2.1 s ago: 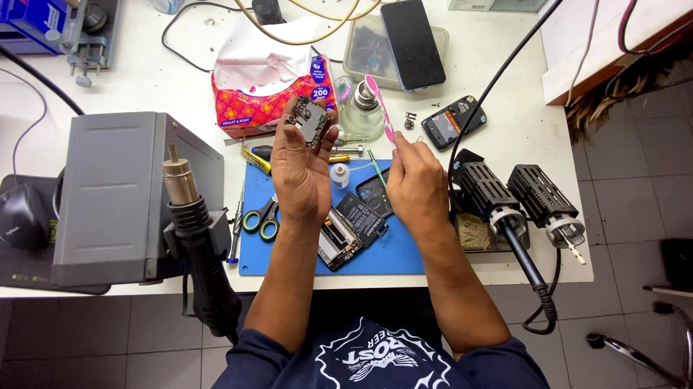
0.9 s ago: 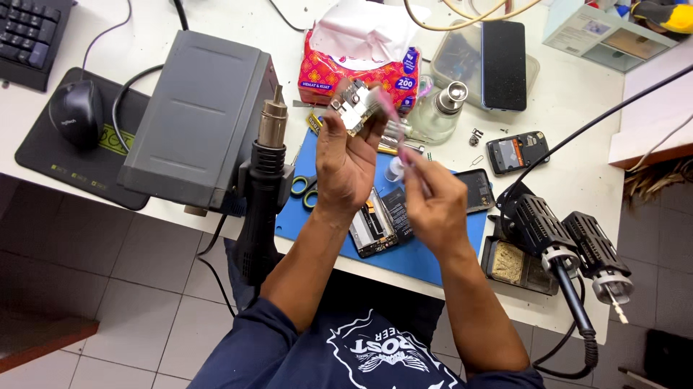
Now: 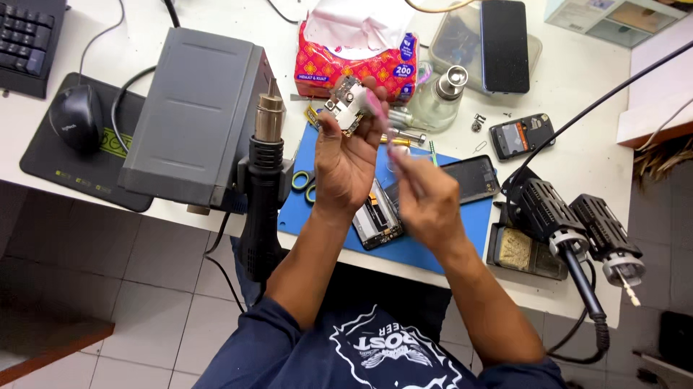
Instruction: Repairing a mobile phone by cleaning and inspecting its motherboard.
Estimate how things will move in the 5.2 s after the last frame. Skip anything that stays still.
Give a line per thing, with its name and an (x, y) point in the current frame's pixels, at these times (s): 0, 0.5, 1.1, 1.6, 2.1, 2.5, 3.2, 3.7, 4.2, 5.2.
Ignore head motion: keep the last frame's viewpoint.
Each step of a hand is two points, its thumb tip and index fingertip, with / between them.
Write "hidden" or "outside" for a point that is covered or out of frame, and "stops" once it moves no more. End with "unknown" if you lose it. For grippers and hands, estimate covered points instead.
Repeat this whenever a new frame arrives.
phone motherboard: (348, 105) (363, 111) (370, 116) (373, 119) (371, 118) (367, 122) (366, 129) (357, 118) (351, 120) (352, 124)
pink and white toothbrush: (390, 140) (382, 156) (385, 151) (385, 156) (385, 162) (395, 146) (400, 147) (408, 142) (383, 163) (396, 152)
left hand: (324, 116)/(348, 82) (326, 126)/(371, 98) (337, 130)/(368, 90) (341, 132)/(378, 99) (332, 130)/(377, 99) (336, 128)/(376, 98) (339, 133)/(370, 100) (326, 129)/(354, 100) (316, 129)/(343, 93) (328, 137)/(339, 97)
right hand: (395, 166)/(387, 152) (395, 175)/(387, 163) (400, 170)/(392, 156) (401, 180)/(394, 167) (403, 182)/(395, 167) (405, 174)/(400, 155) (412, 175)/(405, 159) (417, 163)/(411, 149) (396, 192)/(387, 175) (407, 179)/(401, 162)

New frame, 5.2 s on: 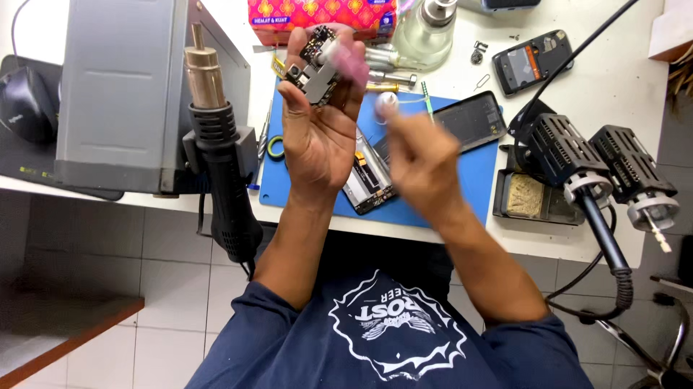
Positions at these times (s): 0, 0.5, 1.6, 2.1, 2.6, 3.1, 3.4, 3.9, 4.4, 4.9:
phone motherboard: (316, 67) (315, 69) (339, 76) (330, 90) (330, 82) (320, 82) (324, 75) (303, 111) (305, 116) (319, 120)
pink and white toothbrush: (375, 95) (377, 93) (378, 86) (377, 103) (353, 114) (375, 94) (347, 132) (372, 123) (378, 127) (373, 134)
opened phone chassis: (366, 177) (366, 177) (366, 177) (366, 177) (366, 177) (366, 177) (366, 177) (366, 177) (366, 177) (349, 173)
left hand: (285, 87)/(299, 34) (283, 91)/(300, 38) (305, 94)/(331, 59) (296, 100)/(330, 58) (295, 100)/(332, 56) (287, 106)/(315, 64) (289, 102)/(337, 53) (269, 120)/(293, 86) (277, 129)/(294, 93) (292, 128)/(307, 98)
right hand: (391, 127)/(381, 107) (391, 131)/(382, 107) (387, 122)/(378, 105) (389, 127)/(374, 109) (371, 140)/(357, 127) (388, 126)/(378, 112) (371, 162)/(359, 135) (370, 150)/(389, 155) (365, 152)/(381, 157) (357, 177)/(379, 142)

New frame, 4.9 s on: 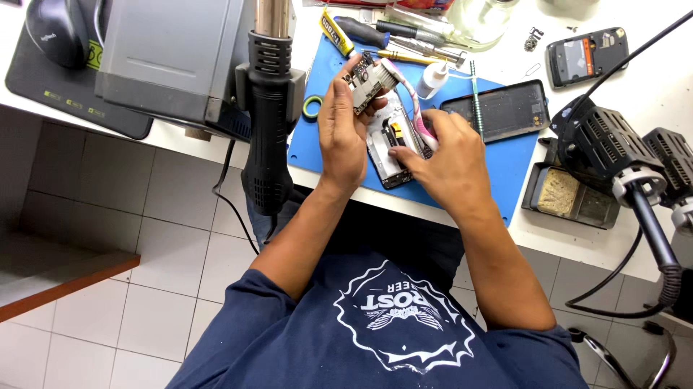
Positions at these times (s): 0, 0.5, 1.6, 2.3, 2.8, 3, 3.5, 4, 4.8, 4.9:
phone motherboard: (367, 82) (367, 106) (344, 111) (357, 102) (362, 110) (354, 97) (442, 112) (480, 117) (495, 110) (496, 111)
pink and white toothbrush: (416, 108) (412, 99) (418, 79) (491, 81) (398, 71) (399, 73) (474, 87) (523, 73) (576, 69) (577, 70)
opened phone chassis: (391, 140) (394, 134) (383, 134) (448, 71) (393, 119) stops
left hand: (339, 85)/(357, 58) (345, 118)/(354, 86) (321, 121)/(333, 88) (325, 106)/(357, 87) (321, 125)/(337, 90) (320, 112)/(329, 77) (439, 130)/(422, 85) (480, 135)/(472, 100) (482, 129)/(490, 90) (480, 130)/(489, 90)
right hand: (391, 151)/(419, 117) (399, 140)/(418, 117) (389, 136)/(407, 94) (448, 93)/(474, 68) (395, 114)/(400, 88) (408, 113)/(405, 93) (464, 125)/(487, 107) (516, 91)/(525, 83) (554, 83)/(559, 66) (556, 83)/(559, 66)

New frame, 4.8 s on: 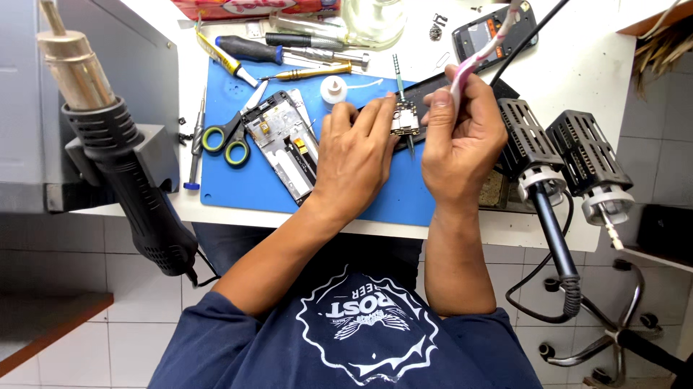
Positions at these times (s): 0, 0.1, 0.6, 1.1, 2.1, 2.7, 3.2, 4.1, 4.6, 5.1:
phone motherboard: (398, 119) (400, 118) (365, 123) (365, 123) (365, 123) (365, 123) (365, 123) hidden hidden hidden
pink and white toothbrush: (472, 63) (472, 63) (433, 63) (328, 106) (308, 136) (333, 134) stops
red patterned tissue pack: (258, 8) (258, 8) (258, 8) (258, 8) (258, 8) (258, 8) outside outside outside outside
left hand: (395, 136)/(392, 96) (394, 136)/(392, 95) (335, 136)/(318, 104) (241, 148)/(212, 115) (276, 128)/(263, 96) outside outside outside outside (211, 12)/outside
right hand: (442, 90)/(446, 69) (443, 90)/(446, 69) (409, 101)/(406, 87) (354, 140)/(347, 122) (304, 120)/(317, 82) outside outside outside outside (274, 71)/outside

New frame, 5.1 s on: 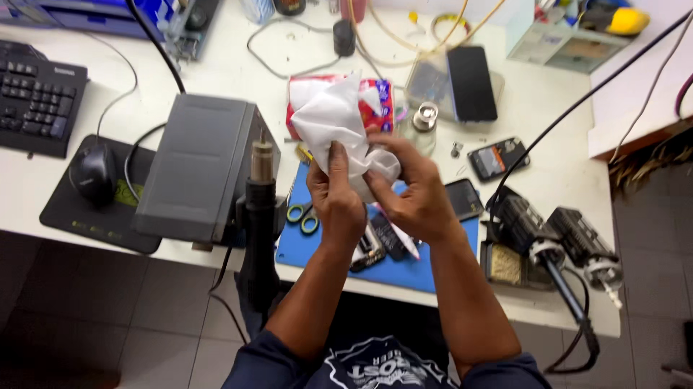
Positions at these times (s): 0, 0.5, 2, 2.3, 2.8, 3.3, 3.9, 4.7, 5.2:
phone motherboard: hidden hidden (429, 207) (429, 201) (439, 202) (443, 210) (440, 193) (435, 191) (441, 185)
white tissue: (338, 130) (388, 193) (413, 221) (418, 199) (431, 207) (453, 206) (433, 191) (427, 184) (386, 179)
left hand: (341, 140)/(351, 129) (387, 199)/(400, 168) (405, 227)/(414, 185) (416, 208)/(411, 187) (433, 213)/(446, 191) (438, 209)/(453, 195) (416, 201)/(423, 189) (415, 194)/(423, 186) (379, 192)/(380, 181)
right hand: (369, 171)/(367, 132) (391, 201)/(384, 197) (431, 212)/(449, 190) (440, 202)/(443, 197) (452, 205)/(444, 204) (456, 204)/(448, 205) (459, 196)/(447, 197) (453, 196)/(445, 196) (468, 191)/(461, 188)

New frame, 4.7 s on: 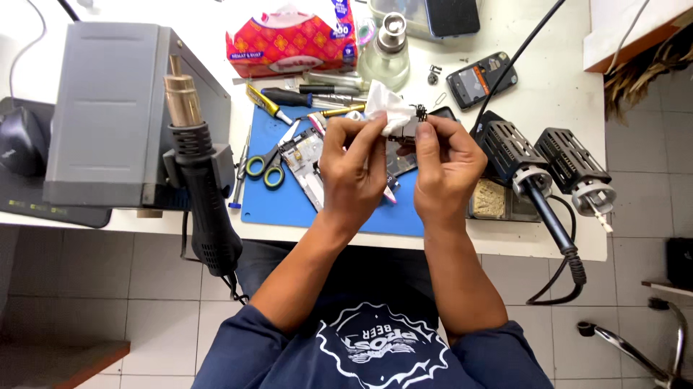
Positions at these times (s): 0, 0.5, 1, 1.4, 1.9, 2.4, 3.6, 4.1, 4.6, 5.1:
phone motherboard: (407, 123) (413, 116) (396, 131) (394, 130) (378, 117) (344, 88) (311, 110) (294, 93) (299, 117) (306, 141)
white tissue: (388, 110) (338, 108) (368, 117) (364, 118) (366, 128) (341, 110) (340, 110) (306, 120) (311, 112) (346, 98)
left hand: (380, 127)/(387, 115) (336, 129)/(335, 114) (376, 131)/(383, 119) (359, 132)/(367, 124) (366, 137)/(368, 130) (349, 109)/(361, 113) (305, 108)/(327, 107) (286, 114)/(311, 104) (294, 116)/(314, 107) (294, 137)/(311, 127)
right hand: (425, 125)/(417, 126) (443, 118)/(435, 116) (414, 133)/(408, 133) (415, 129)/(408, 129) (402, 135)/(397, 134) (375, 109)/(373, 106) (337, 123)/(329, 100) (312, 135)/(294, 114) (322, 139)/(314, 113) (372, 113)/(353, 103)

